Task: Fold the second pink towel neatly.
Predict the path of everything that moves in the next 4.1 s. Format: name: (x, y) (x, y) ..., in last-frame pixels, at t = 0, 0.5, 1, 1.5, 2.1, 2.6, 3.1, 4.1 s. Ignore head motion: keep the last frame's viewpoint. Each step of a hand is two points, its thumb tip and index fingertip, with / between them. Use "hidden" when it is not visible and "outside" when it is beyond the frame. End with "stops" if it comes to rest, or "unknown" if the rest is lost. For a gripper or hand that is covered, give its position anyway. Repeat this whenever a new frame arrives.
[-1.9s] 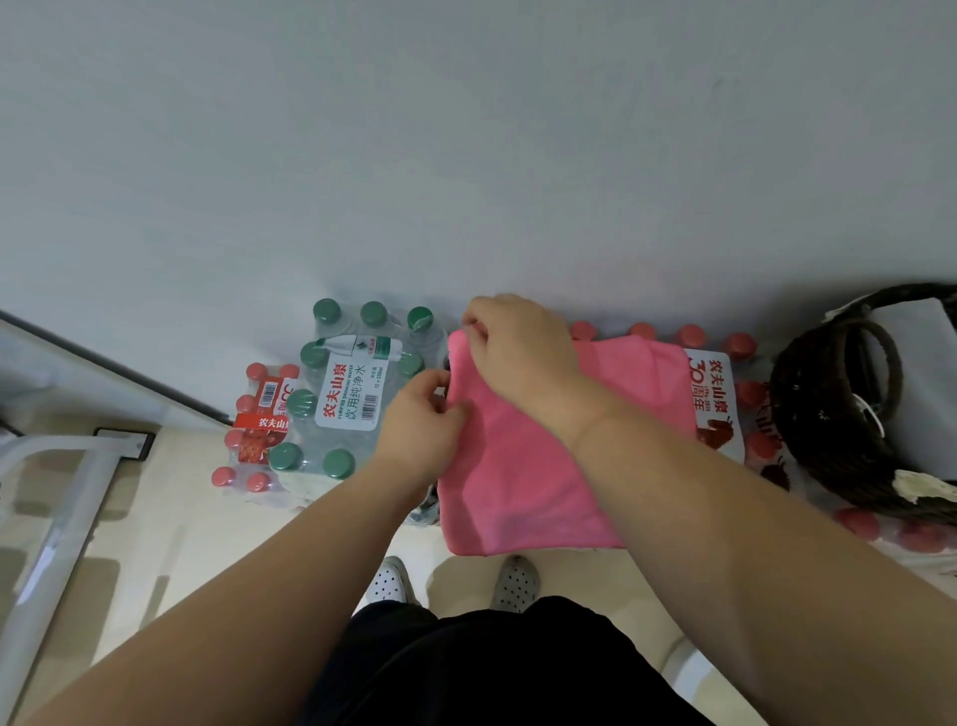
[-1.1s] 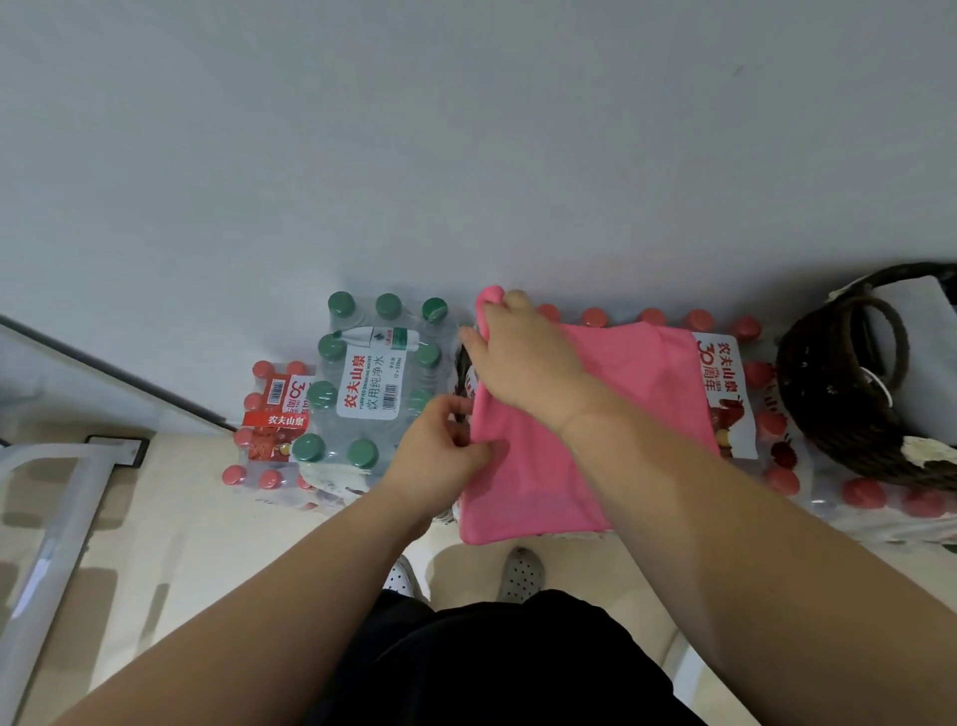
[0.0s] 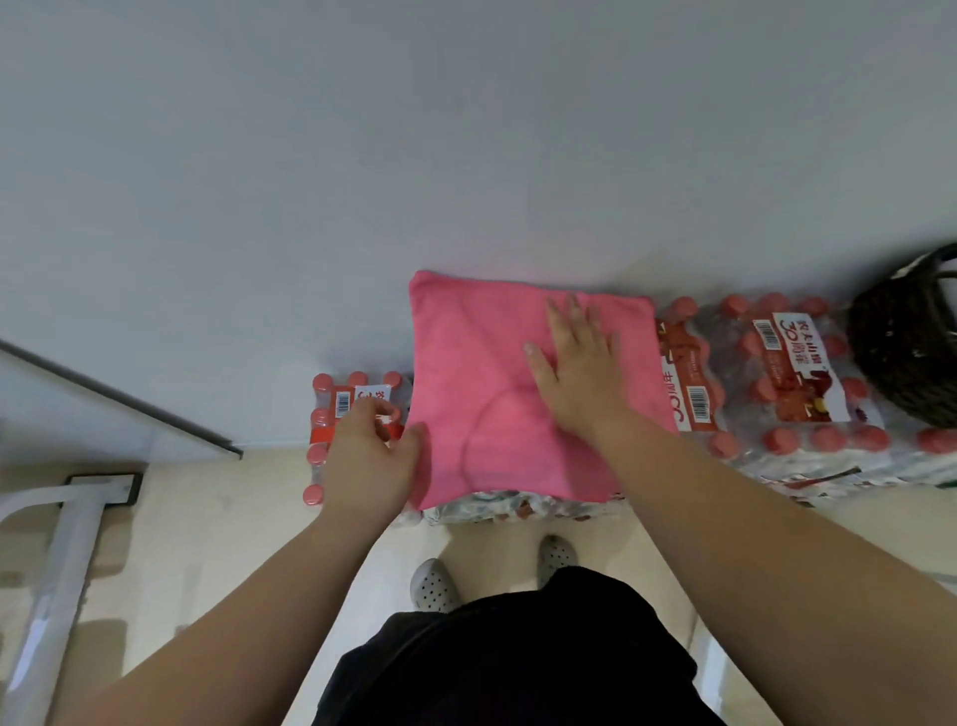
pink towel: (531, 389) (539, 383) (570, 390) (562, 393) (610, 388) (589, 395) (591, 392) (598, 436)
left hand: (417, 422)/(397, 416) (600, 434)/(579, 414) (640, 471)/(621, 472) (611, 487)/(610, 473) (676, 471)/(688, 462) (669, 483)/(675, 470) (693, 471)/(685, 478) (575, 498)/(557, 479)
right hand: (529, 344)/(554, 301) (609, 370)/(620, 314) (626, 367)/(608, 319) (603, 364)/(581, 331) (663, 298)/(639, 264) (657, 351)/(638, 305) (665, 370)/(654, 321) (628, 439)/(606, 374)

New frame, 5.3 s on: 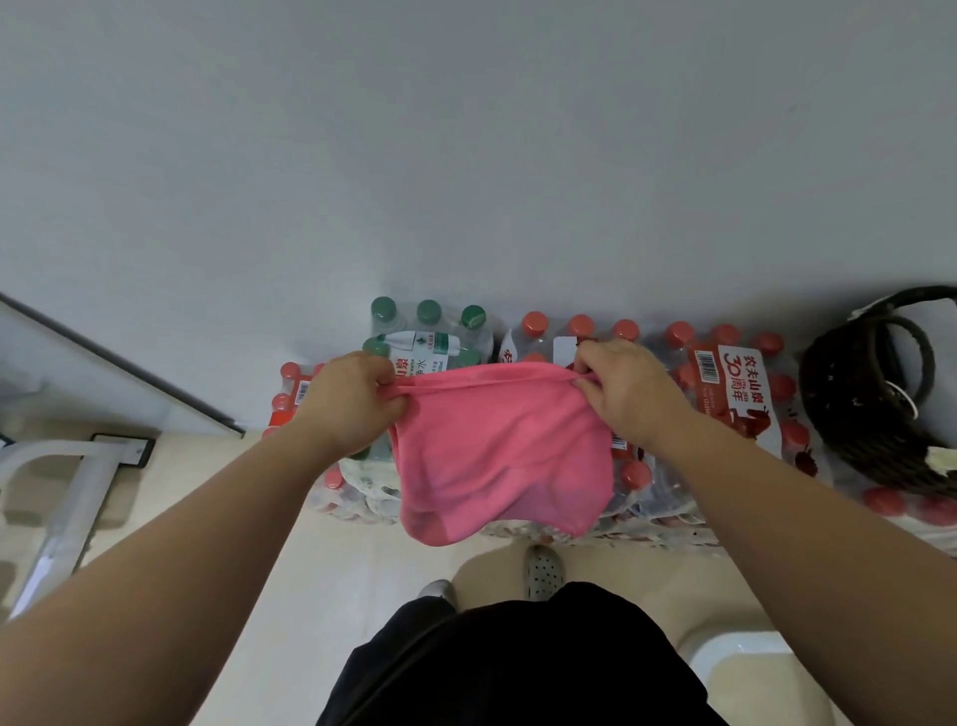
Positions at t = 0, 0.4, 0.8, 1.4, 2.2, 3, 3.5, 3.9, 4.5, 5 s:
pink towel: (502, 449) (504, 474) (531, 546) (636, 687) (569, 660) (489, 459) (493, 436) (496, 396) (495, 388) (493, 413)
left hand: (400, 394)/(386, 406) (391, 419)/(375, 425) (380, 447)/(359, 458) (416, 573)/(411, 602) (351, 562)/(378, 526) (375, 366)/(378, 357) (397, 343)/(395, 337) (418, 287)/(418, 285) (384, 320)/(389, 315) (365, 434)/(380, 418)
right hand: (577, 384)/(586, 380) (630, 431)/(612, 423) (714, 527)/(725, 517) (908, 589)/(931, 616) (801, 572)/(752, 569) (631, 391)/(622, 387) (612, 373)/(606, 364) (608, 320)/(602, 313) (626, 362)/(625, 351) (607, 478)/(601, 469)

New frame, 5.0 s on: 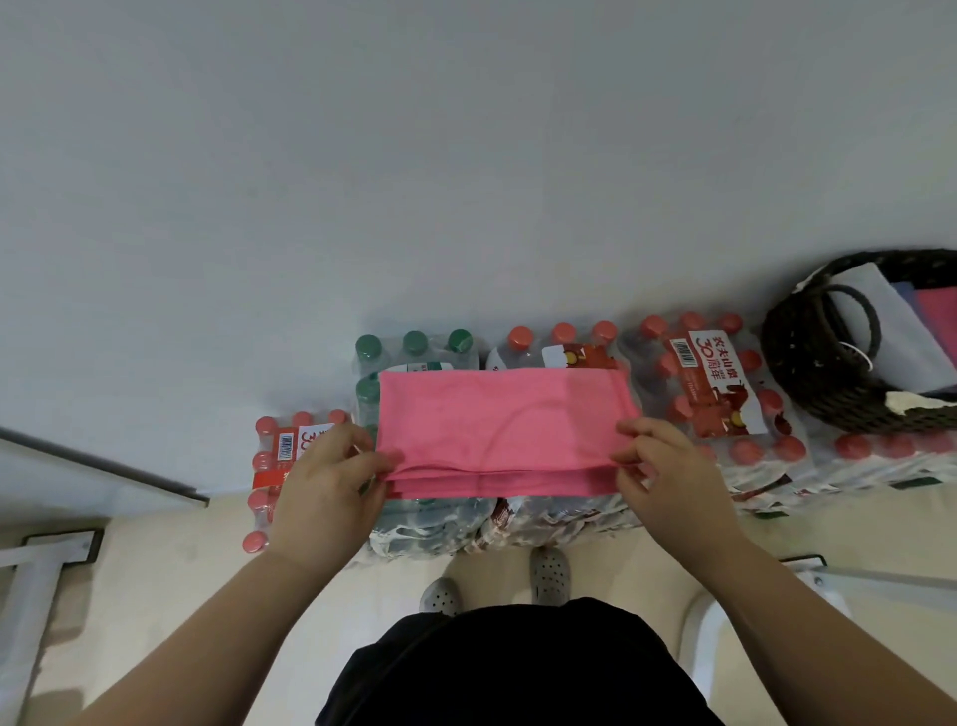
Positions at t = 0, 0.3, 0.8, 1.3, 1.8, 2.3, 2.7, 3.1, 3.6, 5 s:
pink towel: (504, 433) (501, 441) (504, 444) (500, 442) (501, 399) (492, 399) (488, 401) (487, 401) (551, 387) (583, 385)
left hand: (379, 479)/(393, 460) (385, 489)/(388, 485) (401, 510)/(403, 490) (479, 448)/(438, 384) (482, 401)/(435, 339) (476, 405)/(429, 346) (437, 414)/(409, 364) (438, 415)/(399, 360) (527, 394)/(520, 296) (557, 389)/(537, 348)
right hand: (622, 475)/(616, 468) (619, 499)/(622, 492) (609, 507)/(625, 501) (522, 434)/(557, 377) (518, 387)/(553, 334) (476, 401)/(496, 344) (476, 403)/(498, 346) (450, 421)/(493, 362) (574, 371)/(584, 334) (598, 382)/(592, 323)

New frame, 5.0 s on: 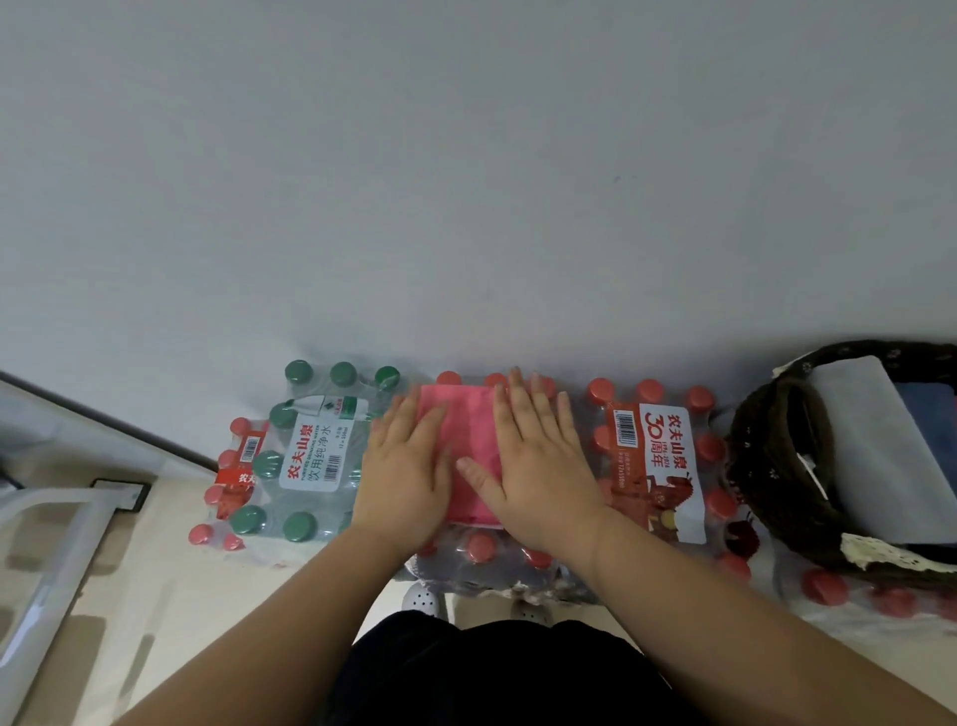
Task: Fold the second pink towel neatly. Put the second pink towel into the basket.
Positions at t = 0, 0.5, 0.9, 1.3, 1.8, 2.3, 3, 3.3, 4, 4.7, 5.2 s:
pink towel: (471, 449) (449, 446) (452, 445) (463, 439) (516, 443) (525, 443) (497, 443) (495, 442) (770, 380) (931, 449) (916, 457)
left hand: (442, 448)/(442, 399) (442, 435)/(427, 397) (439, 429)/(427, 402) (433, 413)/(436, 393) (510, 423)/(506, 398) (528, 435)/(514, 377) (495, 449)/(498, 396) (487, 447)/(513, 385) (769, 392)/(802, 296) (932, 474)/(890, 388) (924, 502)/(891, 399)
right hand: (464, 452)/(502, 381) (428, 455)/(485, 388) (427, 453)/(487, 391) (453, 477)/(496, 412) (513, 468)/(534, 385) (531, 478)/(533, 402) (498, 452)/(515, 394) (499, 456)/(520, 392) (809, 343)/(824, 272) (956, 425)/(951, 374) (904, 449)/(908, 379)

